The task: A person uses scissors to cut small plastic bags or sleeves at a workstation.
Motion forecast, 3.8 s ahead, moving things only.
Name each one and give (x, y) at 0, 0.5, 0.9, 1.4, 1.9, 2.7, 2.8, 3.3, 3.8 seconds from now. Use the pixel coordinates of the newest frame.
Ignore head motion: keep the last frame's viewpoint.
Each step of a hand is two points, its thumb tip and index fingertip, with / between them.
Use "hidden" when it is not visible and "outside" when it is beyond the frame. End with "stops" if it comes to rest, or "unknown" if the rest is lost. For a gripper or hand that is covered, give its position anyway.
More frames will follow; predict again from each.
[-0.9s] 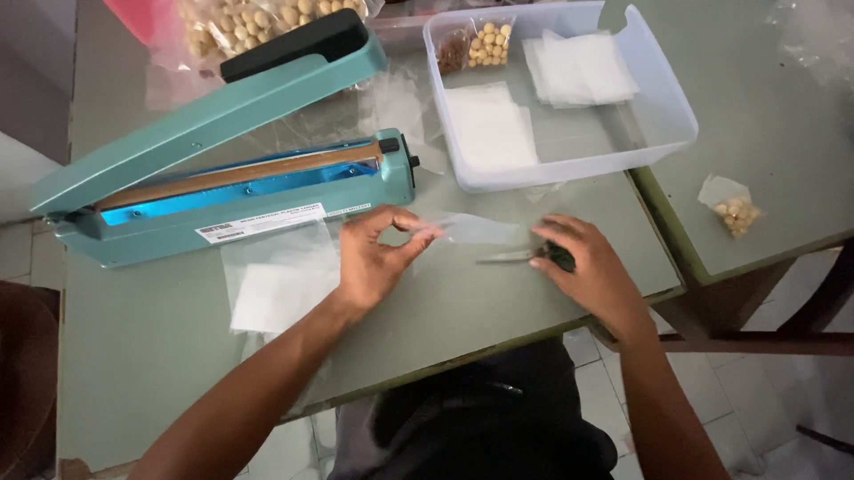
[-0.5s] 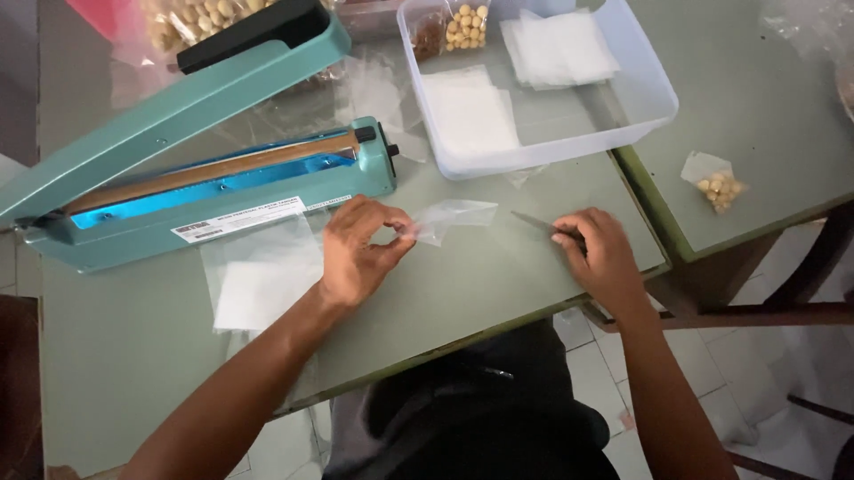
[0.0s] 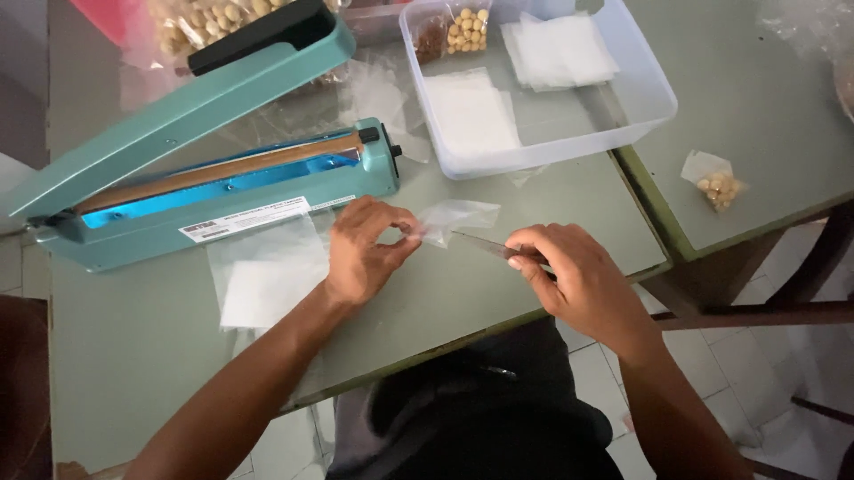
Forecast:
green-handled scissors: (508, 251) (499, 252) (493, 244) (474, 251) (471, 235) (469, 241) (468, 241) (467, 236) (474, 231)
small clear plastic bag: (454, 220) (449, 240) (444, 231) (444, 224) (443, 216) (448, 212) stops
left hand: (420, 228)/(416, 229) (447, 264)/(448, 252) (439, 263)/(461, 241) (458, 299)/(468, 242) stops
right hand: (516, 261)/(508, 251) (501, 268)/(488, 247) (494, 261)/(484, 223) (492, 256)/(482, 243) (485, 241)/(490, 225) (479, 248)/(484, 229) (478, 249)/(484, 231) (484, 243)/(490, 229) (492, 239)/(500, 225)

